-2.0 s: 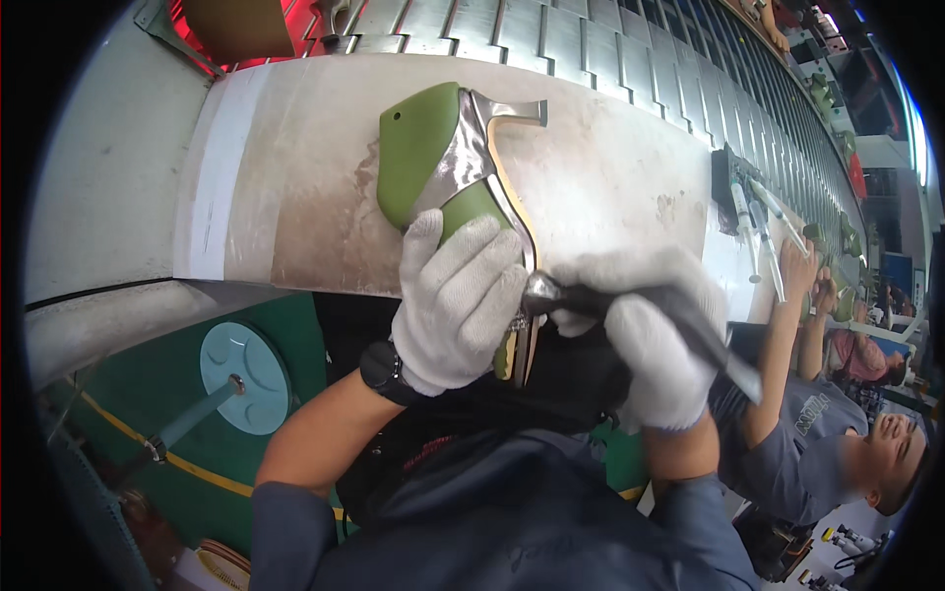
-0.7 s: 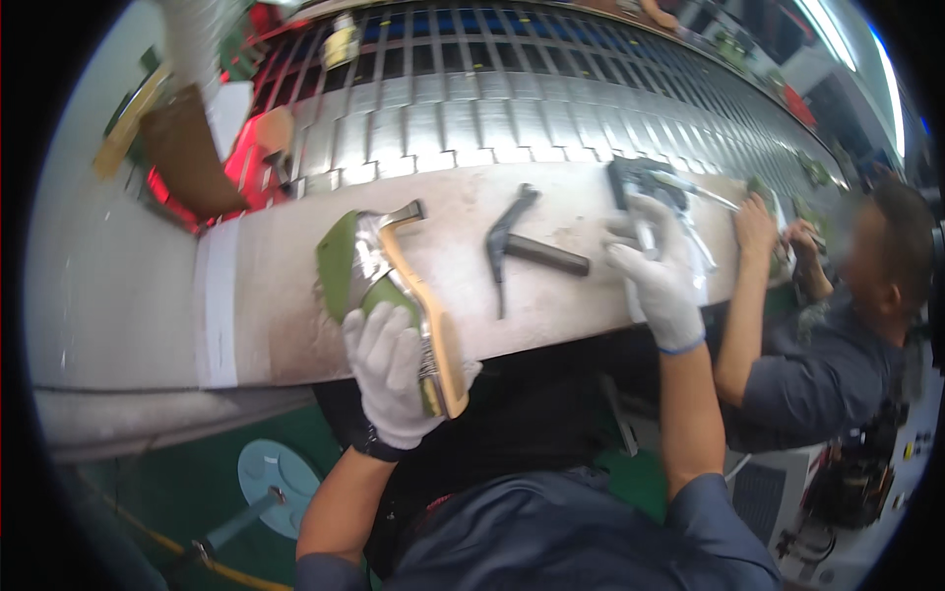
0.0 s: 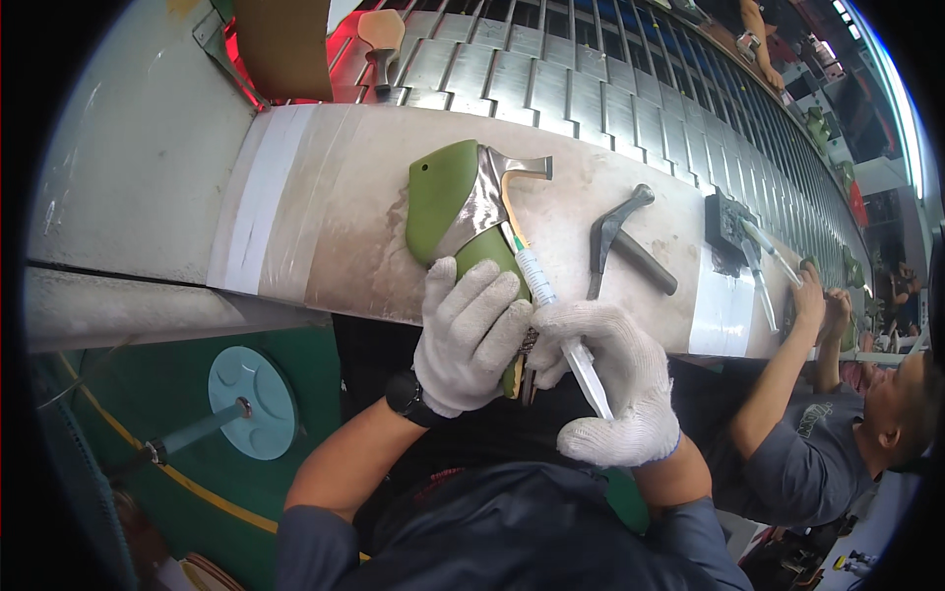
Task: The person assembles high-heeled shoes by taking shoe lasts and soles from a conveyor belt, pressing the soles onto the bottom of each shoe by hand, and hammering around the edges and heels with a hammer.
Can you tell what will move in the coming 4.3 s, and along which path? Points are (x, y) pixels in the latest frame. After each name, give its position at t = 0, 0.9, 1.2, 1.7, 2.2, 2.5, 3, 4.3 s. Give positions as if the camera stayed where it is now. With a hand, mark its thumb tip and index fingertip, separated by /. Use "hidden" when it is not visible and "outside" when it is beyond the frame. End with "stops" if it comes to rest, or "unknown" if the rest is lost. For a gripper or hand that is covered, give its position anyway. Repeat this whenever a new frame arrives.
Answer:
silver high-heeled sandal on green last: (475, 241) (474, 239) (474, 239) (488, 248) (490, 243) (487, 247) (451, 269) (289, 89)
glue syringe: (558, 322) (554, 318) (551, 316) (725, 266) (738, 258) (742, 270) stops
left hand: (530, 326)/(527, 303) (541, 330)/(527, 304) (541, 328)/(529, 301) (551, 338)/(526, 299) (551, 342)/(524, 297) (543, 349)/(512, 287) (423, 388)/(399, 314) (296, 128)/(235, 50)
right hand: (542, 440)/(542, 309) (529, 422)/(537, 305) (532, 417)/(536, 302) (734, 291)/(726, 259) (757, 271)/(735, 249) (581, 376)/(589, 312) (466, 353)/(509, 263) (565, 140)/(562, 132)

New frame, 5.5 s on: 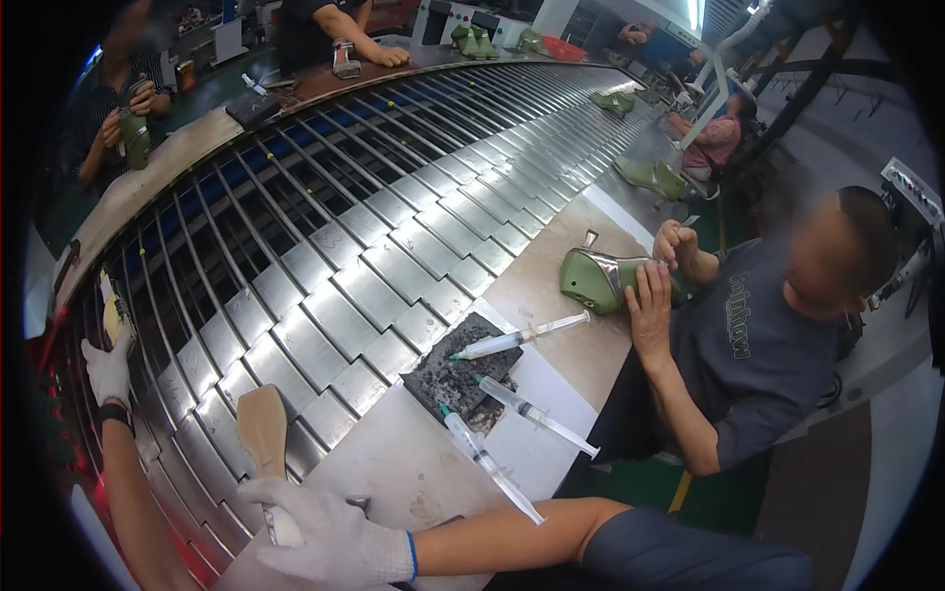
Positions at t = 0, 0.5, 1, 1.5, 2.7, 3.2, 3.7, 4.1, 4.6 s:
silver sandal upper on green last: (114, 310) (103, 318) outside outside outside outside hidden hidden hidden
tan sole with heel: (266, 451) (243, 453) (235, 413) (324, 475) (292, 493) (288, 500) (323, 509) (438, 546) outside
left hand: (120, 322)/(82, 335) (113, 345)/(83, 339) unknown
right hand: (267, 534)/(247, 480) (259, 541)/(237, 512) (239, 528)/(227, 491) outside/(352, 564) outside/(365, 585) outside/(360, 586) outside/(410, 575) outside/(470, 588) outside

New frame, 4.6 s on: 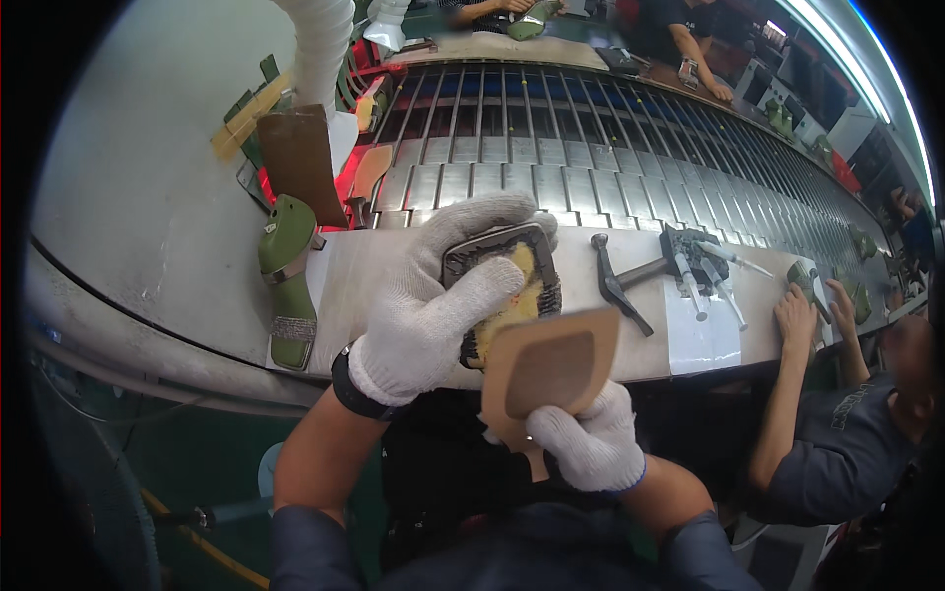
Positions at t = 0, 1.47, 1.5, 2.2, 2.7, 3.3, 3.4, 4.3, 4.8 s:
silver sandal upper on green last: (505, 293) (486, 318) (488, 317) (454, 323) (475, 295) (440, 315) (419, 335) (409, 321) (419, 314)
tan sole with heel: (543, 381) (514, 352) (515, 352) (460, 347) (518, 275) (451, 337) (424, 358) (372, 346) (385, 335)
left hand: (510, 257)/(509, 197) (479, 280)/(523, 226) (478, 268)/(523, 221) (440, 193)/(477, 239) (448, 172)/(506, 152) (389, 243)/(426, 220) (341, 243)/(397, 234) (340, 266)/(348, 252) (362, 249)/(370, 234)
right hand: (528, 410)/(502, 404) (506, 369)/(488, 391) (508, 370)/(490, 391) (468, 383)/(468, 394) (530, 278)/(505, 276) (478, 367)/(476, 367) (464, 382)/(463, 383) (416, 386)/(441, 383) (424, 364)/(458, 368)

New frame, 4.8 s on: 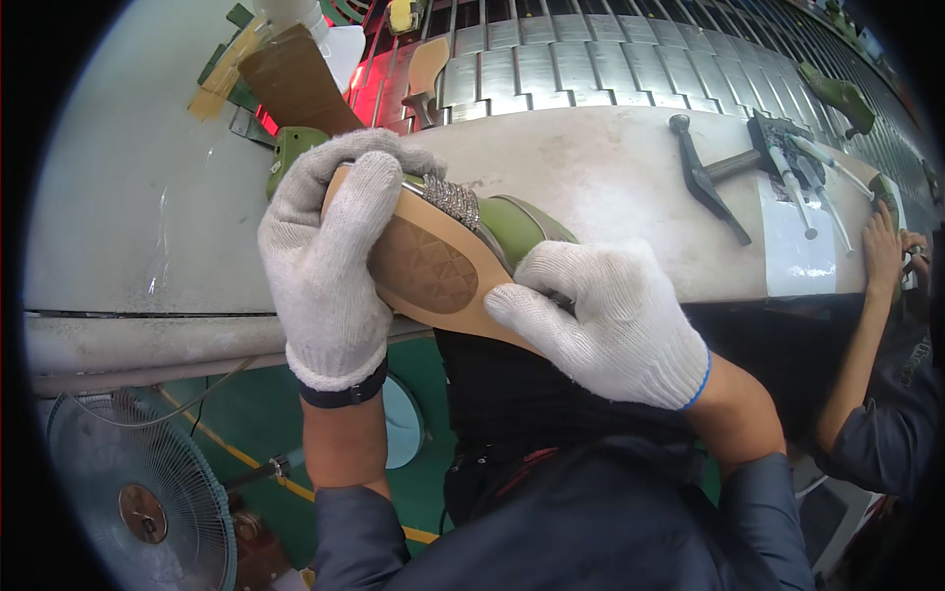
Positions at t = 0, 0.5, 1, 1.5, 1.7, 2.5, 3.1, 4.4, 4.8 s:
silver sandal upper on green last: (480, 236) (653, 202) (571, 274) (574, 265) (581, 262) (583, 262) (576, 260) (595, 251) (596, 251)
tan sole with heel: (436, 273) (676, 211) (602, 287) (600, 297) (602, 296) (602, 294) (605, 268) (632, 260) (636, 263)
left hand: (379, 160)/(389, 137) (447, 132)/(536, 126) (519, 120)/(584, 156) (501, 132)/(602, 162) (511, 134)/(607, 164) (554, 133)/(615, 173) (596, 119)/(598, 121) (629, 119)/(642, 123) (638, 117)/(643, 124)
right hand: (495, 304)/(542, 301) (786, 159)/(758, 97) (623, 322)/(644, 266) (630, 269)/(605, 221) (624, 262)/(604, 212) (617, 254)/(596, 204) (604, 154)/(608, 152) (629, 227)/(647, 214) (617, 224)/(643, 219)

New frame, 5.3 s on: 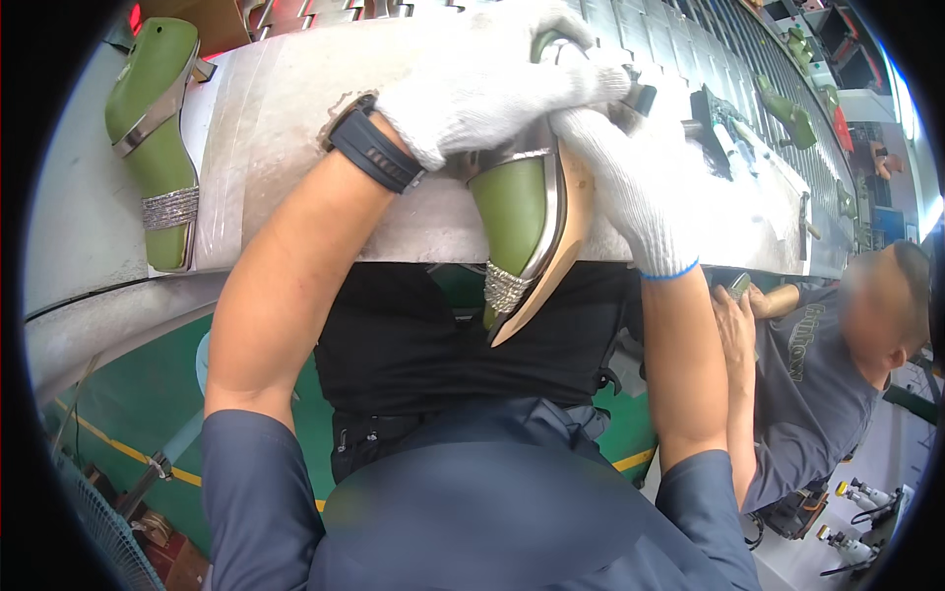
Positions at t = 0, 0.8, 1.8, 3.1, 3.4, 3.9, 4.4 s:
cobbler's hammer: (667, 130) (667, 130) (667, 130) (650, 231) (703, 153) (699, 88) (692, 94)
silver sandal upper on green last: (521, 185) (493, 173) (495, 179) (522, 134) (550, 124) stops
tan sole with heel: (569, 222) (501, 199) (493, 235) (558, 143) (577, 134) (574, 138) (574, 125)
left hand: (617, 82)/(602, 59) (479, 231)/(464, 136) (494, 252)/(470, 162) (509, 176)/(537, 65) (543, 167)/(568, 49) (531, 178)/(577, 57) (532, 179)/(574, 62)
right hand: (556, 112)/(567, 91) (525, 194)/(522, 105) (526, 219)/(523, 141) (608, 215)/(619, 170) (703, 116)/(664, 93) (658, 64)/(635, 50) (651, 73)/(630, 58)

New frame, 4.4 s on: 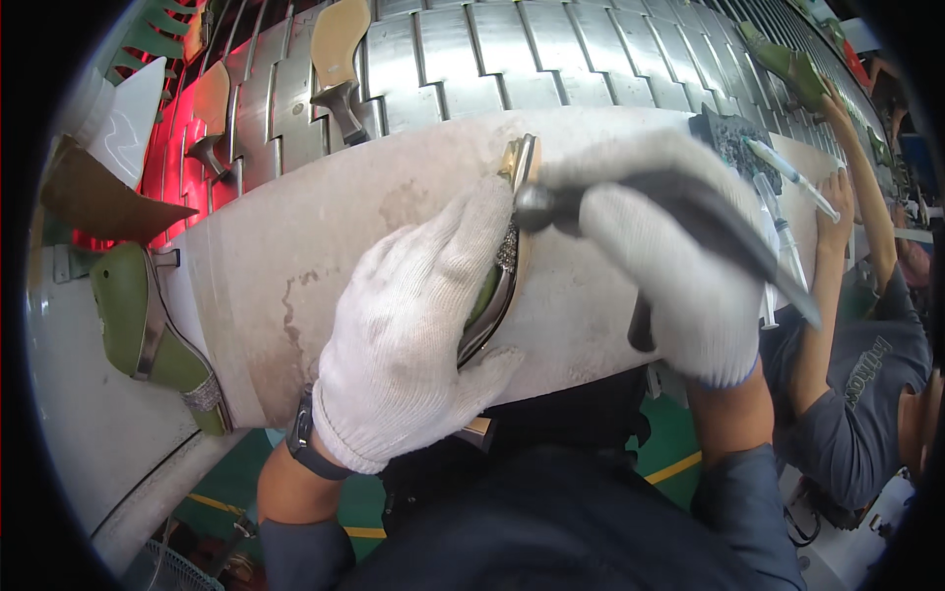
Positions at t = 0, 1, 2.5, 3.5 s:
cobbler's hammer: (664, 214) (623, 391) (497, 505) (646, 180)
silver sandal upper on green last: (487, 281) (487, 284) (465, 311) (497, 294)
tan sole with heel: (517, 273) (520, 225) (494, 334) (517, 318)
left hand: (486, 337)/(495, 192) (495, 316)/(489, 192) (469, 379)/(432, 261) (484, 336)/(479, 180)
right hand: (592, 208)/(565, 171) (537, 342)/(521, 295) (478, 435)/(475, 410) (601, 140)/(582, 133)

